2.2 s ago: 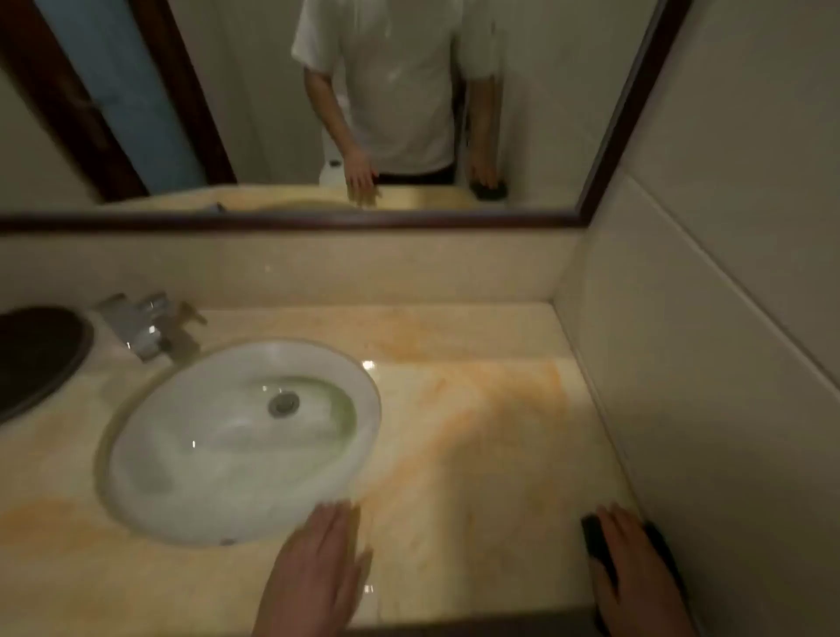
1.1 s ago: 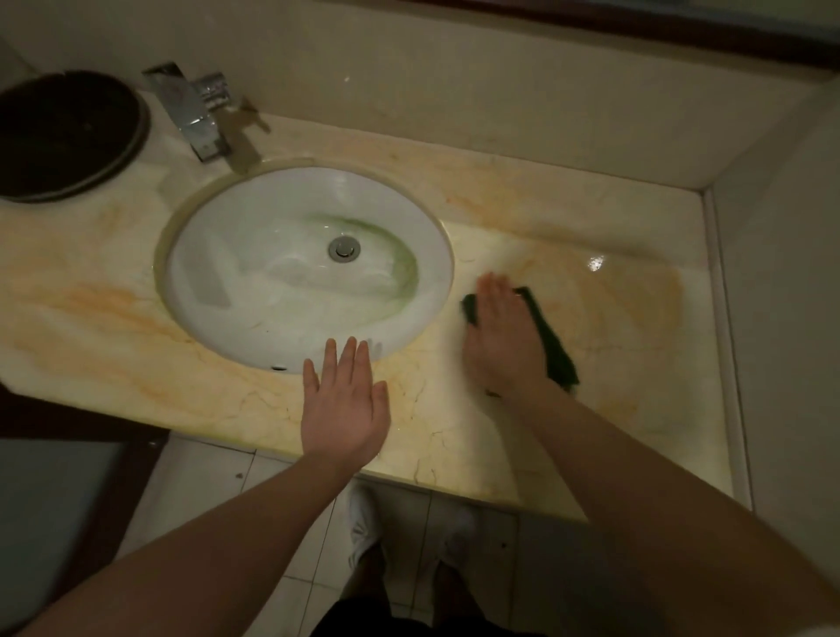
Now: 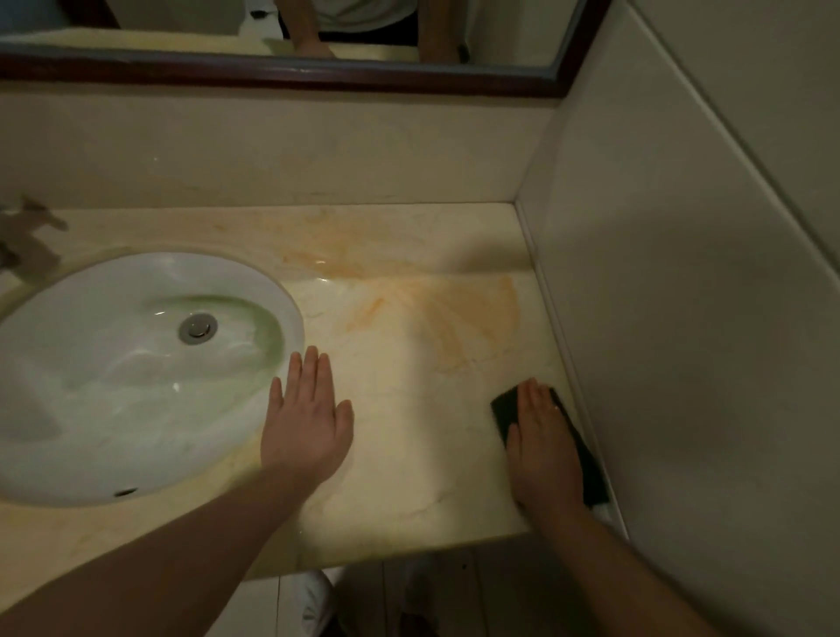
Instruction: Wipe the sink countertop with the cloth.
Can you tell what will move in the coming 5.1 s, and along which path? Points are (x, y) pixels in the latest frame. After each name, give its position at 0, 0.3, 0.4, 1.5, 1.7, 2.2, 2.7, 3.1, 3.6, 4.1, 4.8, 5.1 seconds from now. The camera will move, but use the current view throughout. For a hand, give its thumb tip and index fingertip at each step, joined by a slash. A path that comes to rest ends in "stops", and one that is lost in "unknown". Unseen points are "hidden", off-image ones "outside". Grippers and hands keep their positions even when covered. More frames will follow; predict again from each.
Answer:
dark green cloth: (549, 444) (511, 339) (457, 352) (379, 344) (355, 322) (224, 248) (140, 233) (272, 236) (260, 239) (363, 272) (410, 285) (365, 320)
left hand: (340, 399)/(317, 355) (342, 400)/(319, 355) (341, 398)/(320, 355) (359, 328)/(345, 292) (378, 307)/(347, 283) (239, 240)/(210, 215) (151, 226)/(107, 212) (291, 239)/(264, 209) (279, 243)/(247, 214) (373, 277)/(361, 235) (425, 292)/(412, 250) (378, 328)/(370, 279)
right hand: (517, 424)/(528, 388) (482, 313)/(506, 291) (423, 336)/(441, 303) (344, 324)/(341, 304) (404, 298)/(399, 277) (292, 277)/(293, 259) (283, 278)/(294, 263) (307, 282)/(305, 257) (460, 318)/(489, 297) (461, 315)/(490, 292) stops

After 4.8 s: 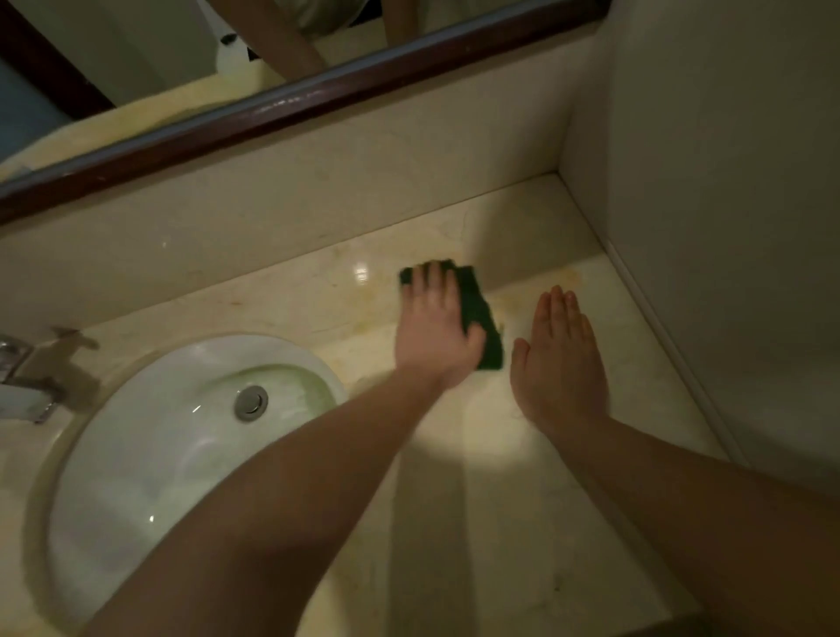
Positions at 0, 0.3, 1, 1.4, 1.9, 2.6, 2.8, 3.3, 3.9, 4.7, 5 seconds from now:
dark green cloth: (454, 315) (413, 375) (426, 266) (481, 254) (573, 275) (491, 313) (536, 353) (347, 298) (526, 461) (479, 595) outside
left hand: (474, 321)/(446, 271) (430, 381)/(406, 323) (446, 269)/(419, 226) (492, 264)/(486, 217) (589, 292)/(587, 240) (510, 330)/(490, 274) (549, 381)/(538, 318) (370, 304)/(334, 268) (541, 487)/(523, 407) (502, 620)/(466, 528) outside/(216, 636)
right hand: (525, 339)/(552, 297) (527, 346)/(550, 299) (524, 345)/(544, 298) (527, 343)/(545, 298) (625, 392)/(644, 355) (614, 390)/(635, 344) (575, 377)/(615, 337) (581, 365)/(586, 329) (627, 432)/(632, 377) (511, 544)/(527, 478) outside/(309, 571)

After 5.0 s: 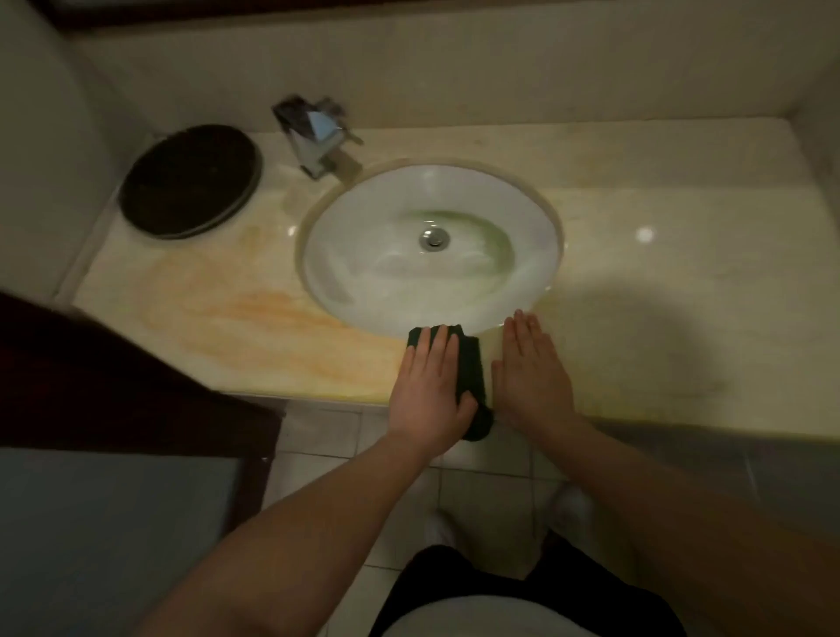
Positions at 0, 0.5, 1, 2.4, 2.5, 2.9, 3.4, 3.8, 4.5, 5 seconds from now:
dark green cloth: (450, 378) (333, 374) (186, 344) (168, 274) (180, 271) (222, 268) (242, 269) (280, 248) (221, 303) (256, 317)
left hand: (467, 389)/(449, 333) (346, 381)/(318, 338) (197, 342)/(161, 311) (178, 272)/(147, 248) (192, 271)/(162, 246) (234, 264)/(208, 235) (250, 271)/(243, 231) (289, 256)/(290, 215) (229, 310)/(226, 265) (208, 304)/(190, 274)
right hand: (500, 360)/(516, 323) (364, 352)/(372, 318) (281, 323)/(299, 288) (280, 320)/(299, 287) (280, 320)/(300, 288) (281, 320)/(300, 287) (284, 321)/(300, 288) (284, 320)/(299, 287) (285, 321)/(300, 285) (222, 321)/(239, 280)

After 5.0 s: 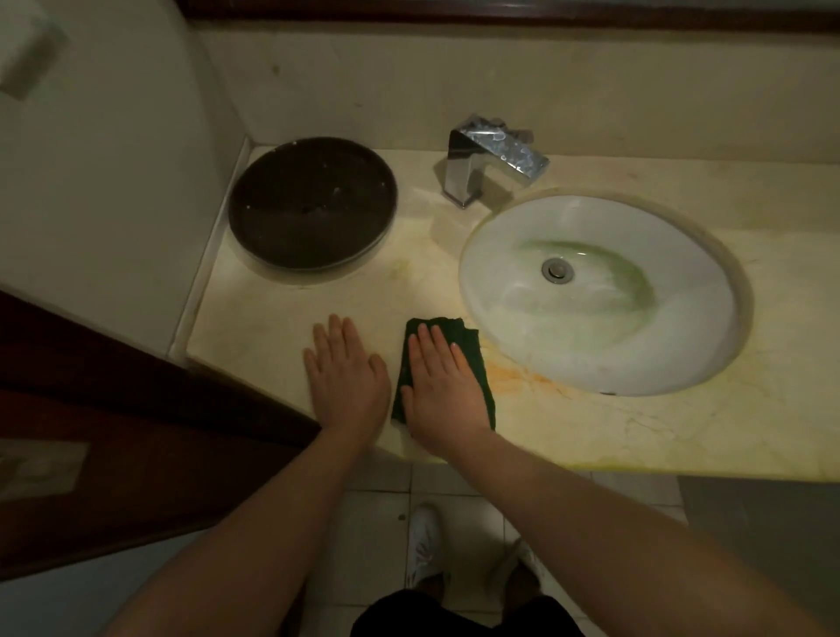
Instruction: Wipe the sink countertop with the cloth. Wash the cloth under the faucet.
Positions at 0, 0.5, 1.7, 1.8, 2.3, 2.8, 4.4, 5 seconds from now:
dark green cloth: (444, 373) (578, 412) (380, 318) (375, 321) (435, 303) (400, 381) hidden (677, 173)
left hand: (368, 356)/(338, 319) (376, 353)/(339, 321) (342, 341)/(319, 313) (329, 340)/(309, 313) (324, 338)/(292, 308) (323, 335)/(293, 306) unknown
right hand: (403, 379)/(416, 329) (557, 409)/(570, 367) (347, 346)/(340, 297) (341, 363)/(329, 311) (407, 309)/(420, 270) (373, 415)/(356, 365) unknown

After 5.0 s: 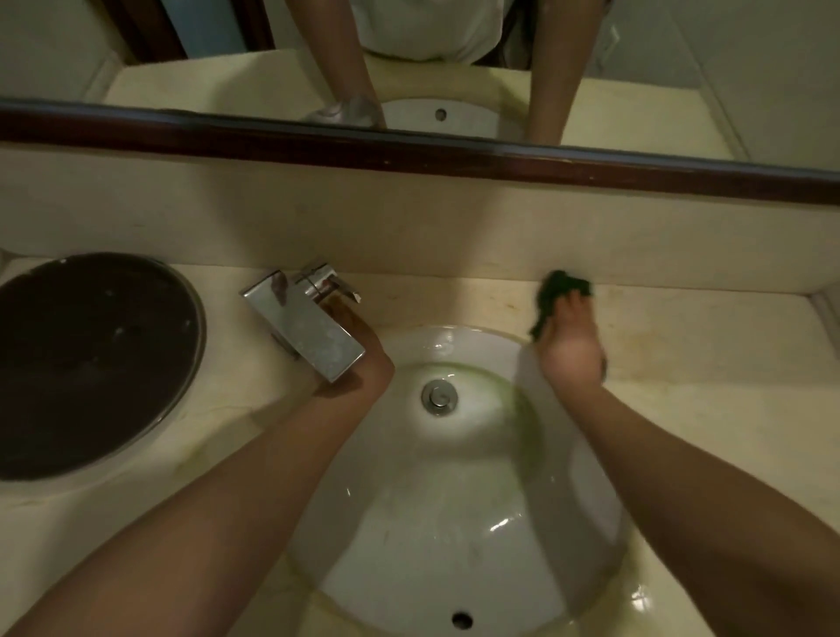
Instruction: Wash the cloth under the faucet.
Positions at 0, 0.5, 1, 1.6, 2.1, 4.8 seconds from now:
dark green cloth: (562, 309) (447, 390) (463, 454) (396, 491) (396, 444) (385, 411)
right hand: (551, 324)/(563, 308) (452, 378)/(447, 371) (495, 413)/(487, 416) (454, 409)/(441, 398) (408, 388)/(388, 391) (387, 391)/(382, 411)

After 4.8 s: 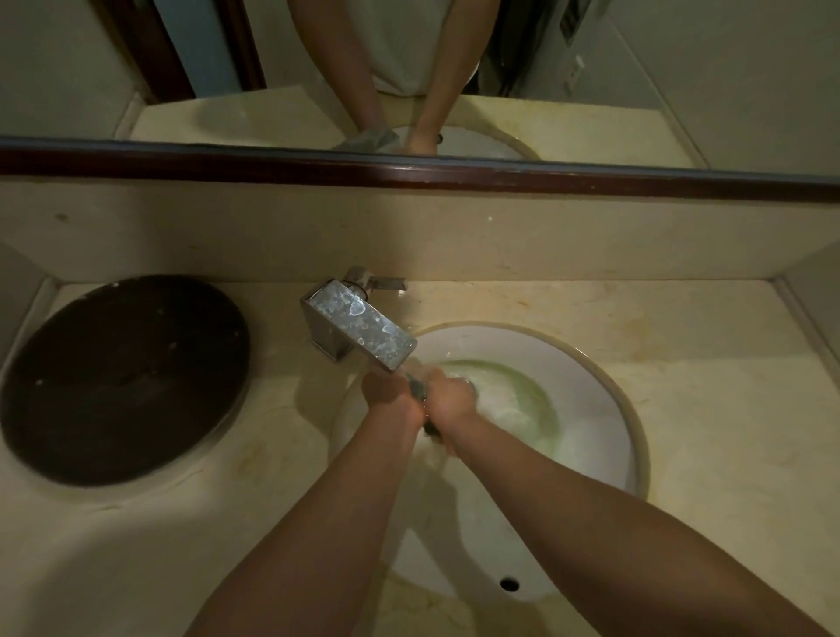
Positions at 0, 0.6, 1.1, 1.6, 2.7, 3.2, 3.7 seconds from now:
dark green cloth: (424, 402) (416, 400) (407, 400) (414, 385) (405, 402) (407, 393) (409, 384)
left hand: (401, 368)/(401, 363) (417, 356)/(411, 353) (382, 349)/(405, 347) (376, 342)/(388, 342) (410, 329)/(414, 341) unknown
right hand: (423, 384)/(421, 402) (416, 382)/(402, 384) (393, 368)/(391, 380) (419, 374)/(413, 374) (405, 358)/(374, 381) unknown

